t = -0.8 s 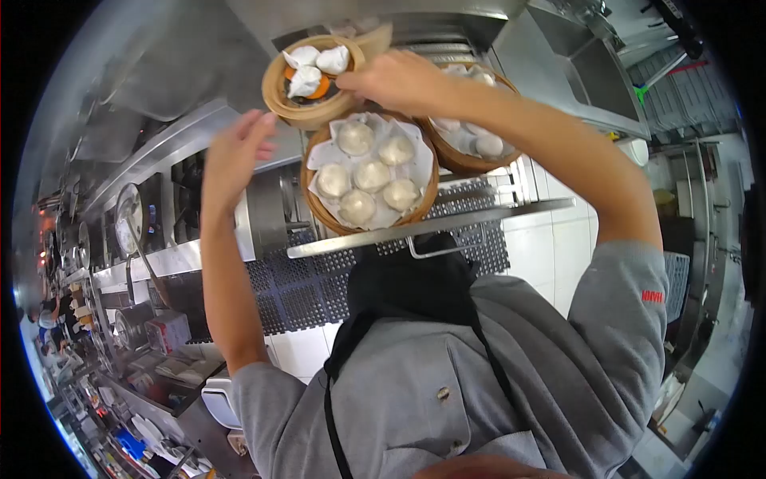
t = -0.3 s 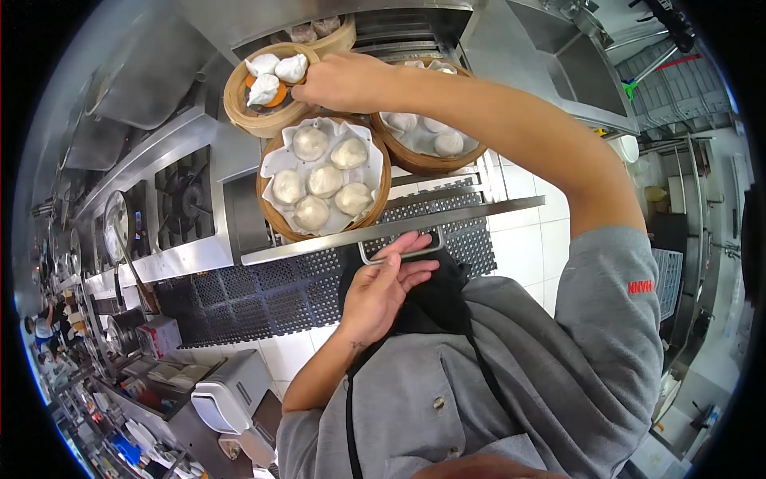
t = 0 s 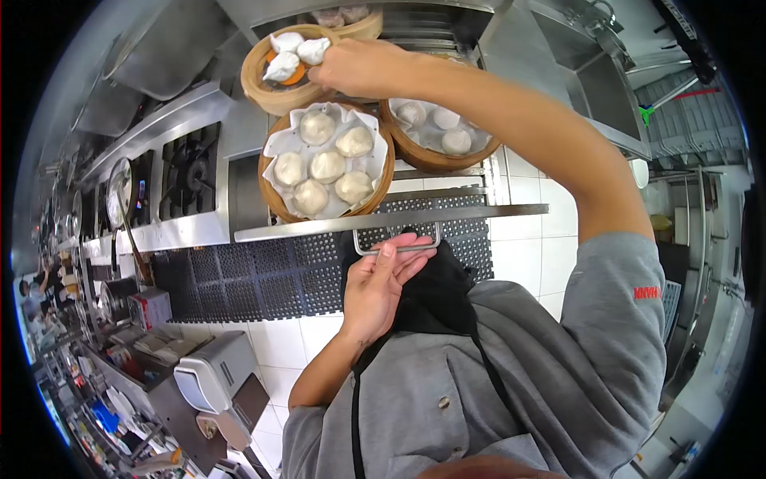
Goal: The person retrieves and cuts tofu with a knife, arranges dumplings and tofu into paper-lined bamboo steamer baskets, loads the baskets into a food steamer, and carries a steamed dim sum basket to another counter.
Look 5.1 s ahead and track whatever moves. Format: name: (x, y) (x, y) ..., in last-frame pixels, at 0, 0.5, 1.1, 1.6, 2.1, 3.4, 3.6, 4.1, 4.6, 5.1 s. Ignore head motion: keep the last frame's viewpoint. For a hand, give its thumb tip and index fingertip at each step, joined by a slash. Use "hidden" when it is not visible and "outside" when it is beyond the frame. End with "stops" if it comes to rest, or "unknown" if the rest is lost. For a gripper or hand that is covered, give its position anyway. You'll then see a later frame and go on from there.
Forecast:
small bamboo basket with three dumplings on carrot slices: (291, 67) (311, 63) (319, 79) (319, 79) (319, 79) hidden hidden hidden hidden hidden
large paper-lined bamboo basket with six dumplings: (327, 164) (327, 164) (327, 164) (327, 164) (327, 158) (586, 114) (552, 144) (244, 313) (233, 459) outside
stainless steel steamer drawer with handle: (395, 218) (389, 219) (391, 224) (392, 224) (390, 217) (372, 33) (366, 21) hidden hidden hidden
left hand: (384, 239)/(413, 233) (387, 237)/(416, 236) (393, 244)/(414, 262) (392, 243)/(413, 257) (395, 240)/(413, 247) (367, 32)/(384, 51) (370, 25)/(387, 46) (223, 353)/(225, 324) outside/(242, 474) outside
right hand: (332, 83)/(328, 77) (354, 72)/(350, 71) (485, 118)/(485, 111) (574, 170)/(568, 161) (403, 165)/(395, 158) (630, 188)/(628, 170) (600, 209)/(594, 193) (295, 328)/(274, 329) (208, 444)/(206, 456) outside

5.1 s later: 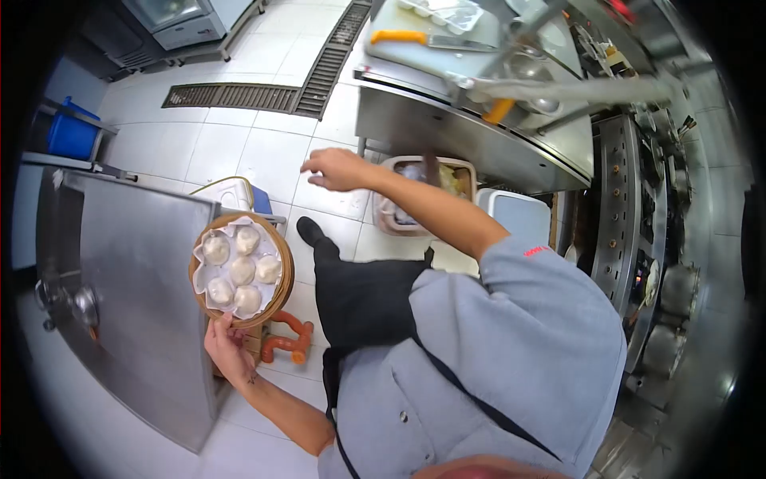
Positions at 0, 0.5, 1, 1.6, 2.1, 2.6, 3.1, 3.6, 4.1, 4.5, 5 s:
large paper-lined bamboo basket with six dumplings: (242, 271) (190, 84) outside outside outside outside outside outside hidden hidden hidden
white plate: hidden (395, 30) (415, 54) (413, 61) outside outside outside hidden hidden hidden hidden
left hand: (223, 313)/(226, 307) (162, 98)/(166, 105) outside outside outside outside outside outside outside outside (368, 12)/(377, 19)
right hand: (312, 178)/(306, 170) (355, 47)/(354, 57) (426, 66)/(419, 69) (414, 67)/(424, 71) outside outside outside outside outside (200, 32)/(197, 39) (277, 129)/(279, 145)

